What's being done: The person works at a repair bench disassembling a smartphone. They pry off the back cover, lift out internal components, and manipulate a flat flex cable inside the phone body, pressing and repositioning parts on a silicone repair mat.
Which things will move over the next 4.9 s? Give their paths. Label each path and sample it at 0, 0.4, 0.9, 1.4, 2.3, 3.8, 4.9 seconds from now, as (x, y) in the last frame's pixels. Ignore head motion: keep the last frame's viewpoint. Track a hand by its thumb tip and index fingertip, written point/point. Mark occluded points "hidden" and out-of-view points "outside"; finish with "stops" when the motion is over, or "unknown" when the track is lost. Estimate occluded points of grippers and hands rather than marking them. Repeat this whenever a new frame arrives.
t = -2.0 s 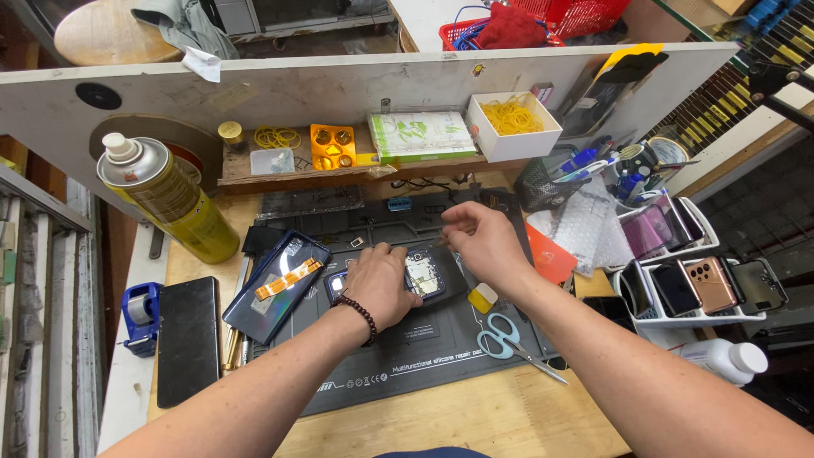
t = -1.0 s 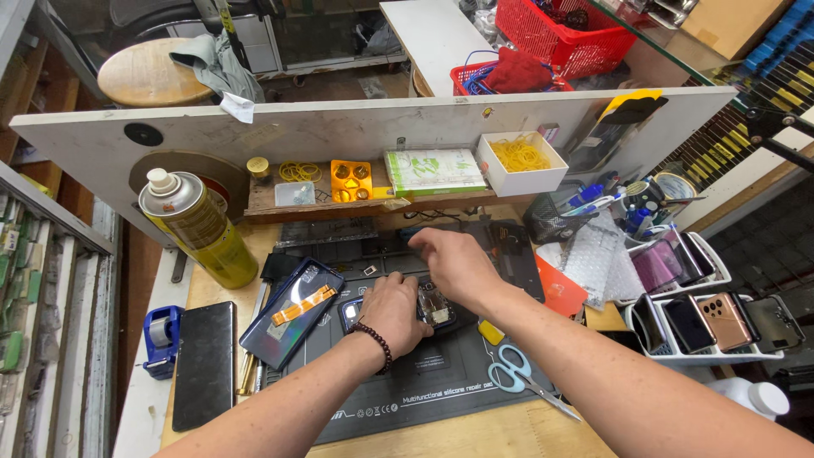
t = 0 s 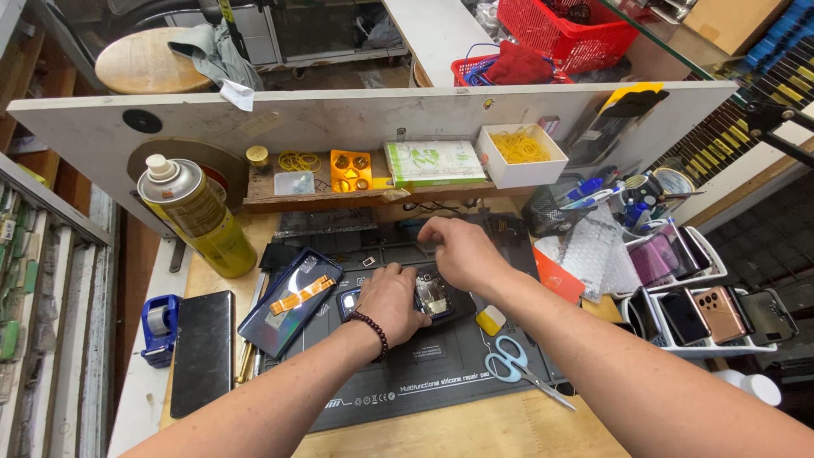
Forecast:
small precision screwdriver: (429, 249) (449, 248) (457, 248) (456, 248) (444, 247) (463, 272) (476, 272)
left hand: (426, 323)/(412, 276) (422, 283)/(419, 258) (430, 267)/(443, 239) (422, 265)/(436, 239) (426, 265)/(436, 245) (430, 265)/(441, 238) (442, 261)/(439, 248)
right hand: (442, 247)/(425, 234) (462, 247)/(451, 231) (468, 248)/(461, 234) (466, 248)/(461, 234) (448, 249)/(441, 237) (482, 266)/(476, 260) (498, 270)/(490, 266)

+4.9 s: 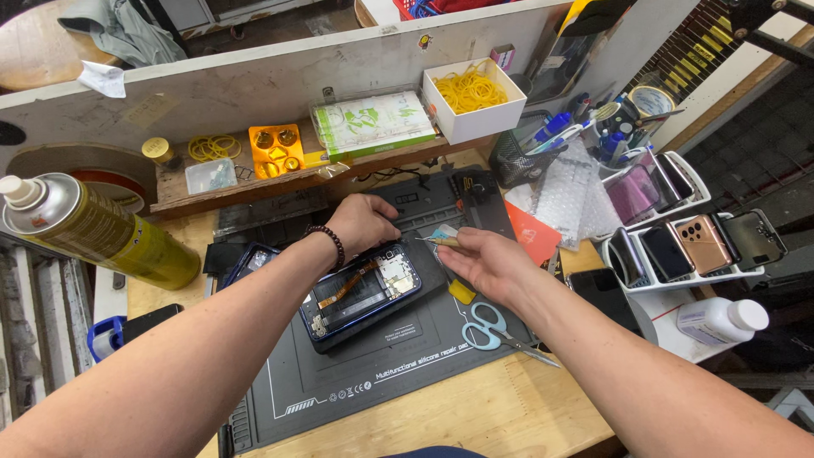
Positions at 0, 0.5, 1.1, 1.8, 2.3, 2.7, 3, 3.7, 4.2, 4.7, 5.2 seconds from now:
small precision screwdriver: (441, 240) (446, 236) (440, 236) (416, 230) (389, 233) (373, 232) (374, 233) (375, 234) (387, 231) (408, 234) (439, 223)
left hand: (400, 236)/(397, 221) (392, 218)/(389, 204) (378, 223)/(374, 212) (395, 308)/(373, 250) (398, 311)/(373, 248) (395, 310)/(373, 253) (395, 311)/(374, 251) (394, 309)/(370, 247) (394, 308)/(370, 246) (387, 272)/(371, 243) (379, 209)/(387, 205)
right hand: (463, 235)/(457, 231) (468, 230)/(462, 225) (448, 229)/(448, 214) (421, 231)/(417, 217) (389, 225)/(396, 218) (379, 231)/(357, 213) (385, 238)/(375, 223) (387, 233)/(369, 223) (400, 228)/(384, 215) (413, 223)/(406, 200) (448, 214)/(446, 195)

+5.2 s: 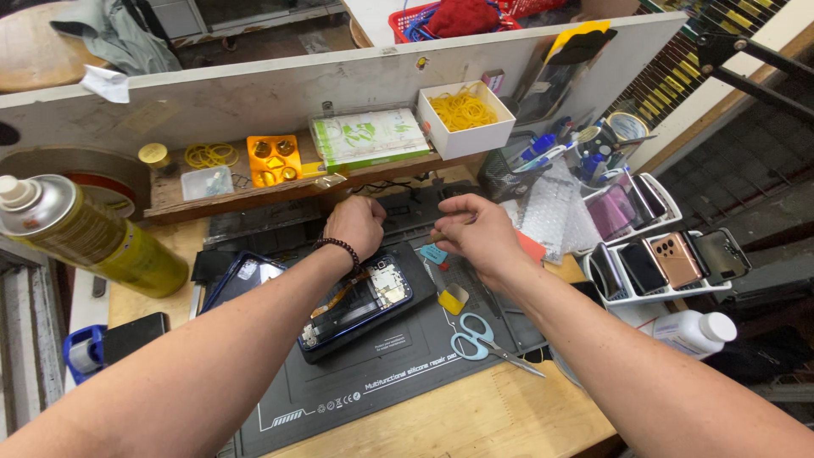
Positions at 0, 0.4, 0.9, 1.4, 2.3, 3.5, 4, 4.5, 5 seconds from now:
opened blue smartphone body: (355, 304) (355, 304) (353, 295) (362, 277) stops
small precision screwdriver: (434, 234) (433, 240) (411, 243) (425, 231) (403, 234) (399, 234) (419, 235) (427, 239) (428, 238)
left hand: (375, 220)/(382, 216) (372, 218)/(379, 212) (379, 338)/(355, 255) (392, 316)/(369, 244) (395, 301)/(367, 241) (393, 302)/(368, 251) (396, 288)/(370, 242) (396, 253)/(401, 227) (395, 252)/(397, 227)
right hand: (442, 226)/(440, 208) (438, 230)/(434, 215) (414, 247)/(407, 232) (430, 233)/(427, 218) (399, 225)/(403, 220) (410, 229)/(404, 223) (427, 219)/(422, 209) (433, 224)/(429, 212) (434, 223)/(429, 211)

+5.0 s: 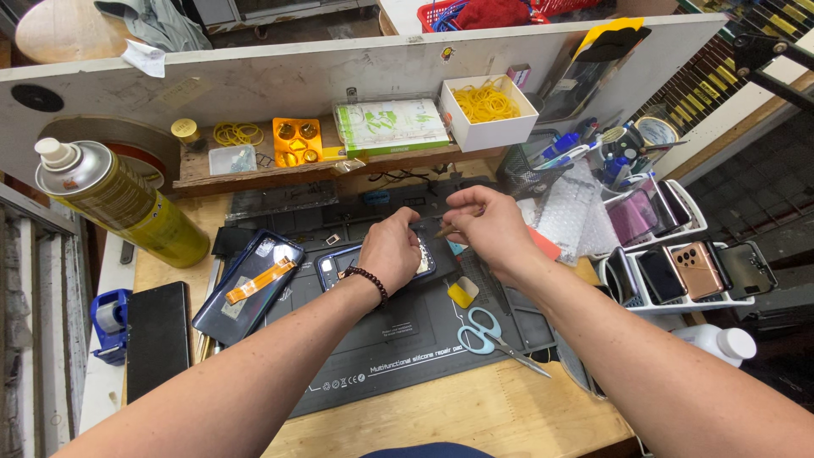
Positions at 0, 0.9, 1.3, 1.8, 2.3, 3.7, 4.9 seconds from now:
small precision screwdriver: (445, 230) (436, 244) (440, 240) (426, 240) (433, 238) (454, 227) (432, 246)
left hand: (411, 242)/(415, 218) (423, 282)/(395, 243) (421, 277)/(392, 247) (421, 280)/(394, 247) (421, 280)/(393, 244) (397, 214)/(397, 209) (413, 287)/(389, 229)
right hand: (452, 216)/(448, 204) (434, 233)/(441, 230) (440, 233)/(444, 228) (427, 239)/(432, 225) (441, 236)/(429, 225) (462, 228)/(459, 218) (424, 245)/(429, 230)

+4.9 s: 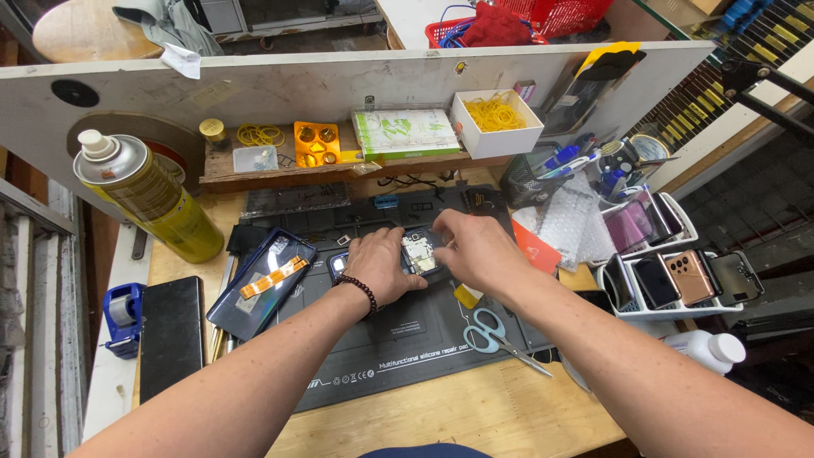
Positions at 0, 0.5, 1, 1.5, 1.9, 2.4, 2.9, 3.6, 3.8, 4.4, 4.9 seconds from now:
opened blue smartphone body: (384, 262) (384, 262) (384, 261) (384, 261) (384, 261) (384, 261) (384, 261) (384, 260) (384, 260) (396, 252) (399, 253)
small precision screwdriver: (444, 247) (439, 241) (441, 235) (447, 241) (451, 243) (452, 244) (452, 245) (449, 244) (449, 245) (458, 238) (463, 236)
left hand: (422, 287)/(400, 232) (424, 287)/(401, 232) (423, 288)/(400, 232) (422, 287)/(399, 231) (423, 288)/(399, 231) (424, 288)/(400, 231) (424, 288)/(399, 230) (424, 287)/(400, 230) (424, 287)/(400, 230) (431, 274)/(409, 238) (437, 277)/(413, 230)
right hand: (437, 245)/(441, 232) (449, 236)/(438, 224) (444, 235)/(433, 220) (460, 243)/(439, 223) (461, 242)/(446, 222) (463, 241)/(448, 221) (463, 241)/(449, 221) (460, 246)/(445, 226) (460, 245)/(446, 226) (467, 234)/(458, 217) (475, 237)/(463, 221)

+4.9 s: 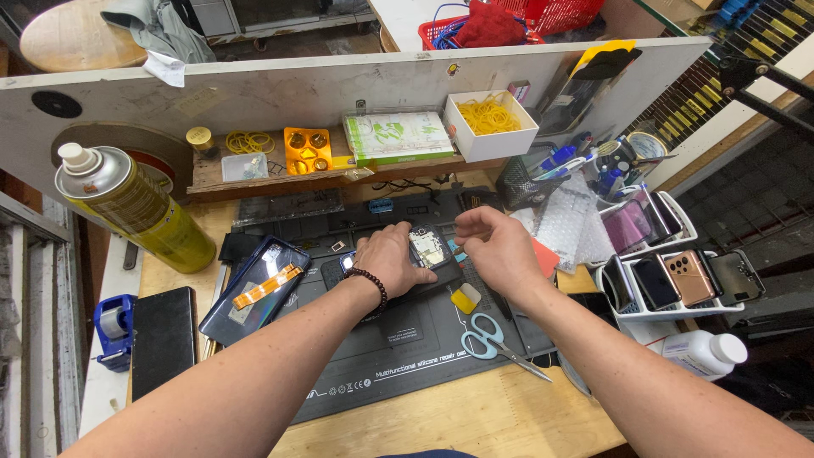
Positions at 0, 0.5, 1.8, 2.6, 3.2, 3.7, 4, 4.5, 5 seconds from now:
small precision screwdriver: (459, 240) (450, 240) (432, 233) (442, 235) (454, 230) (483, 236) stops
left hand: (434, 282)/(408, 235) (433, 281)/(407, 229) (429, 274)/(433, 270) (446, 274)/(433, 281) (437, 259)/(442, 229) (456, 262)/(460, 252) (453, 262)/(464, 247) (414, 224)/(426, 199) (397, 212)/(407, 197)
right hand: (471, 241)/(459, 225) (448, 238)/(451, 226) (437, 225)/(426, 222) (451, 234)/(441, 224) (467, 233)/(457, 219) (490, 235)/(482, 223) stops

